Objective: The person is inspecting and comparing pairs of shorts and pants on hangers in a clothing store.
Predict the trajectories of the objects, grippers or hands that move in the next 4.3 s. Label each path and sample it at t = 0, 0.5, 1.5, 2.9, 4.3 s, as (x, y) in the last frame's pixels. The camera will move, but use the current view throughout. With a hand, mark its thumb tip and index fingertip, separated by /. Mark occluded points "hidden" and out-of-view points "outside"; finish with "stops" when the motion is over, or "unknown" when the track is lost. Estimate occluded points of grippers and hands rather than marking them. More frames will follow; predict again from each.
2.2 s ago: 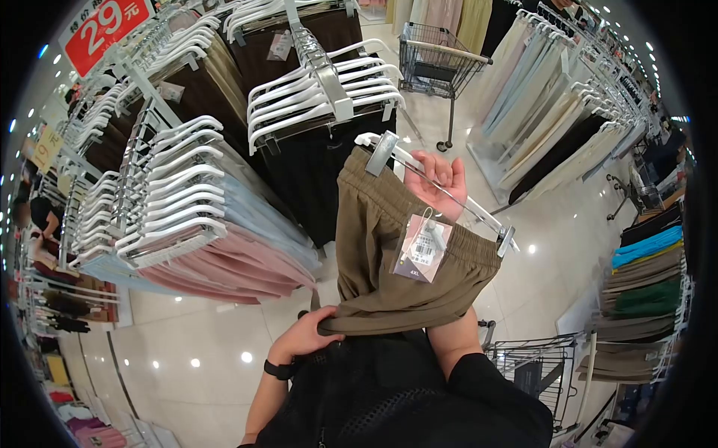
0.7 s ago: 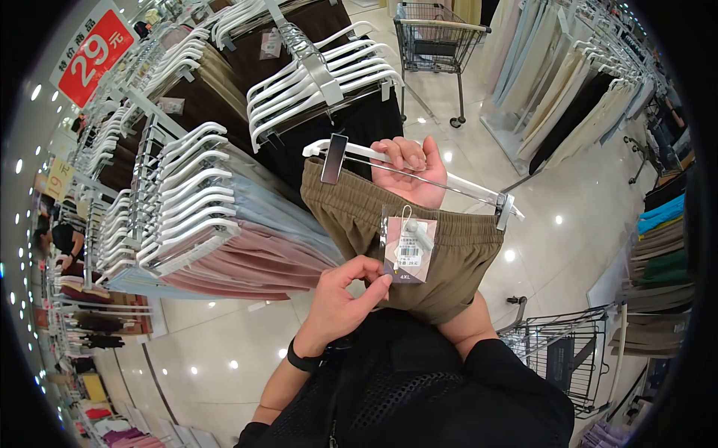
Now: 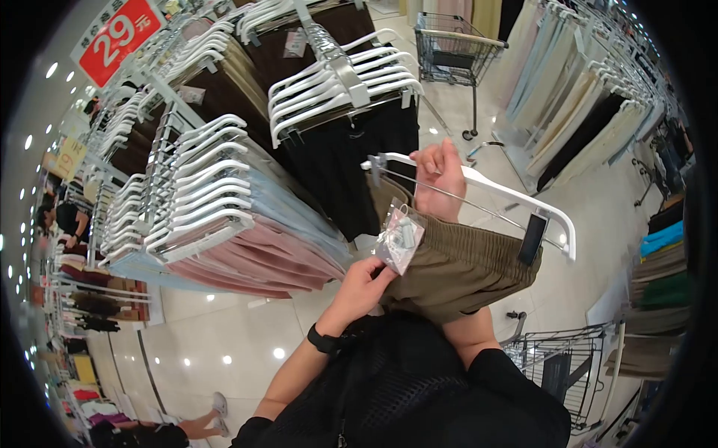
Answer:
olive brown pants on white hanger: (449, 258) (362, 249) (375, 213) (422, 229) (355, 268)
left hand: (398, 267)/(398, 264) (335, 262)/(345, 249) (353, 301)/(349, 274) (229, 284)/(231, 276) (315, 261)/(337, 256)
right hand: (448, 135)/(440, 165) (378, 152)/(404, 169) (435, 129)/(458, 145) (557, 185)/(554, 203) (387, 224)/(401, 225)

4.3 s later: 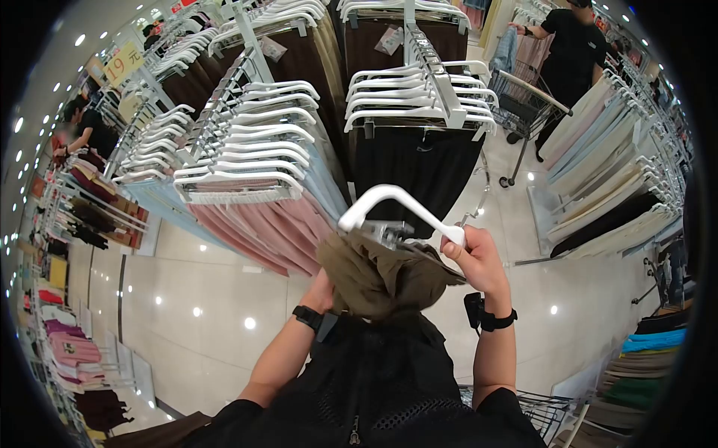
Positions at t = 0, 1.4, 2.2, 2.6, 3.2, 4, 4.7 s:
olive brown pants on white hanger: (387, 272) (450, 288) (410, 284) (423, 283) (442, 288) (431, 296) (429, 276)
left hand: (344, 253)/(366, 255) (332, 250)/(341, 236) (392, 265)/(387, 231) (372, 237)/(391, 243) (408, 271)/(399, 232) (330, 226)/(340, 209) (274, 254)/(288, 247)
right hand: (445, 244)/(452, 248) (557, 238)/(539, 252) (403, 255)/(402, 240) (422, 242)/(414, 235) (438, 246)/(423, 236) (468, 229)/(434, 214) (506, 230)/(491, 212)

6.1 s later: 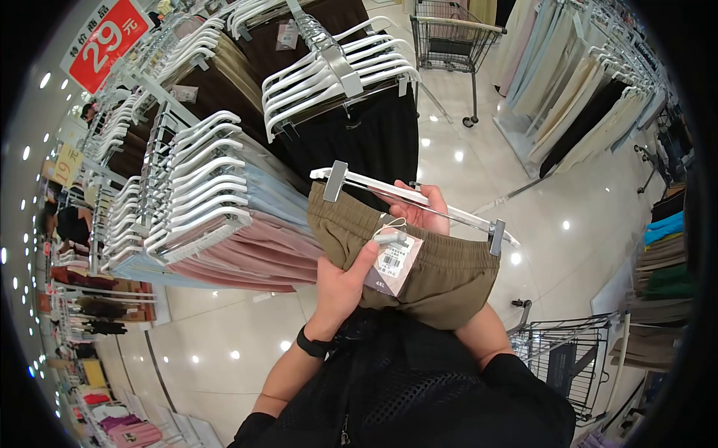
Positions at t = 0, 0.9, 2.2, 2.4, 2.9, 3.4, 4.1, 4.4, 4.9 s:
olive brown pants on white hanger: (409, 258) (408, 264) (410, 260) (415, 261) (416, 216) (467, 212) (435, 228) (430, 234) (390, 253)
left hand: (375, 242)/(377, 230) (370, 240)/(374, 227) (369, 228)/(378, 224) (359, 229)/(369, 222) (415, 315)/(425, 274) (344, 324)/(350, 288) (254, 299)/(269, 291) (270, 281)/(281, 270) (296, 278)/(295, 257)
right hand: (424, 183)/(398, 180) (415, 188)/(393, 183) (413, 185)/(390, 185) (429, 172)/(404, 172) (471, 110)/(436, 97) (553, 125)/(546, 108) (544, 163)/(535, 148) (556, 165)/(545, 150) (475, 169)/(489, 172)

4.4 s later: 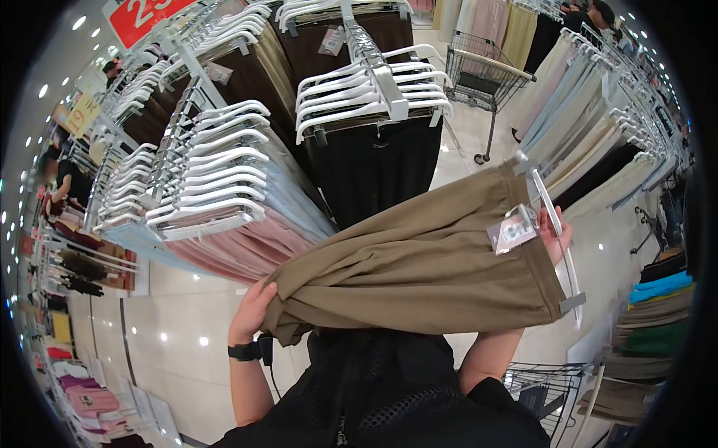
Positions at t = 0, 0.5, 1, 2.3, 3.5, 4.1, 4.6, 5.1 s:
olive brown pants on white hanger: (438, 263) (399, 273) (402, 264) (330, 303) (271, 360) outside outside outside
left hand: (273, 280)/(285, 271) (300, 282)/(302, 261) (254, 290)/(252, 280) (291, 320)/(279, 295) (293, 397)/(297, 399) (312, 436)/(314, 437) (364, 406)/(363, 401) (323, 351)/(328, 345)
right hand: (562, 219)/(554, 204) (489, 211)/(500, 215) (492, 204)/(503, 219) (335, 292)/(344, 283) (188, 404)/(182, 402) outside unknown

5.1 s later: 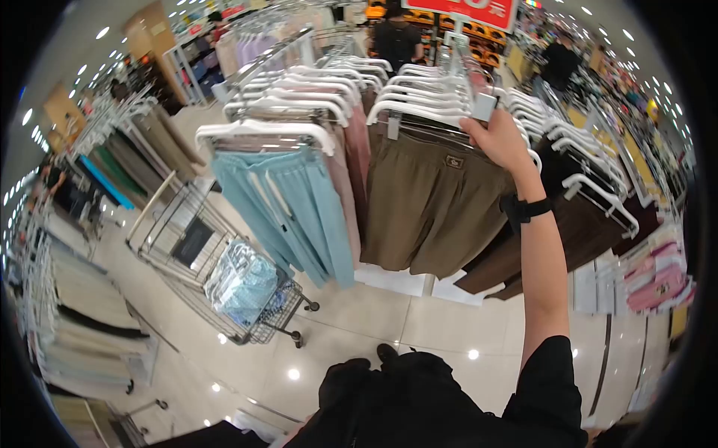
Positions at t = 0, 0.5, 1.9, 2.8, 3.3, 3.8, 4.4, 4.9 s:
olive brown pants on white hanger: (432, 196) (397, 201) hidden hidden hidden hidden hidden hidden
black pants on white hanger: outside outside outside outside outside outside (205, 446) outside
left hand: (300, 405)/(298, 405) outside/(351, 447) outside outside outside outside outside/(223, 447) (201, 447)/(206, 444)
right hand: (465, 120)/(474, 130) (459, 123)/(472, 112) outside (149, 446)/(140, 441) (161, 447)/(164, 445) (172, 430)/(176, 428) (178, 413)/(185, 411) (157, 418)/(168, 422)

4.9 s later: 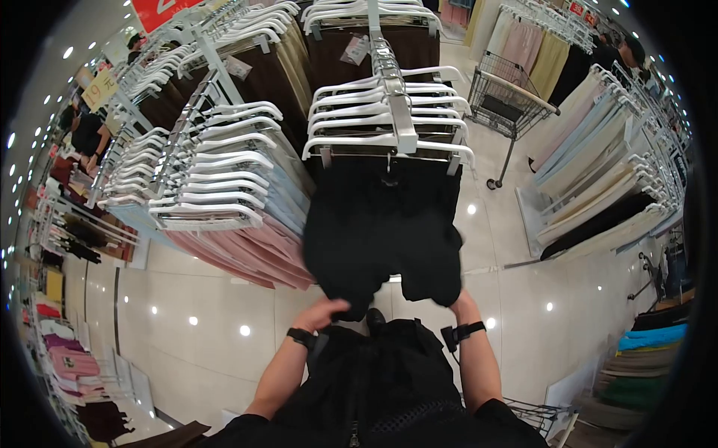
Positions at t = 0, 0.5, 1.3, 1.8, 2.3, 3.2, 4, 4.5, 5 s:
black pants on white hanger: (384, 230) (377, 236) (371, 234) (384, 235) (372, 226) (376, 227) (371, 228) (375, 241) (364, 230)
left hand: (346, 298)/(355, 289) (301, 290)/(320, 286) (320, 312)/(337, 302) (349, 318)/(352, 305) (356, 313)/(364, 305) (358, 336)/(366, 328) (330, 333)/(338, 328) (316, 341)/(328, 336) (330, 354)/(331, 341)
right hand: (445, 266)/(432, 264) (458, 260)/(440, 249) (369, 292)/(358, 297) (393, 302)/(400, 304) (364, 325)/(364, 315) (371, 323)/(364, 321) (388, 305)/(386, 312) (399, 281)/(389, 285) (417, 193)/(430, 172)

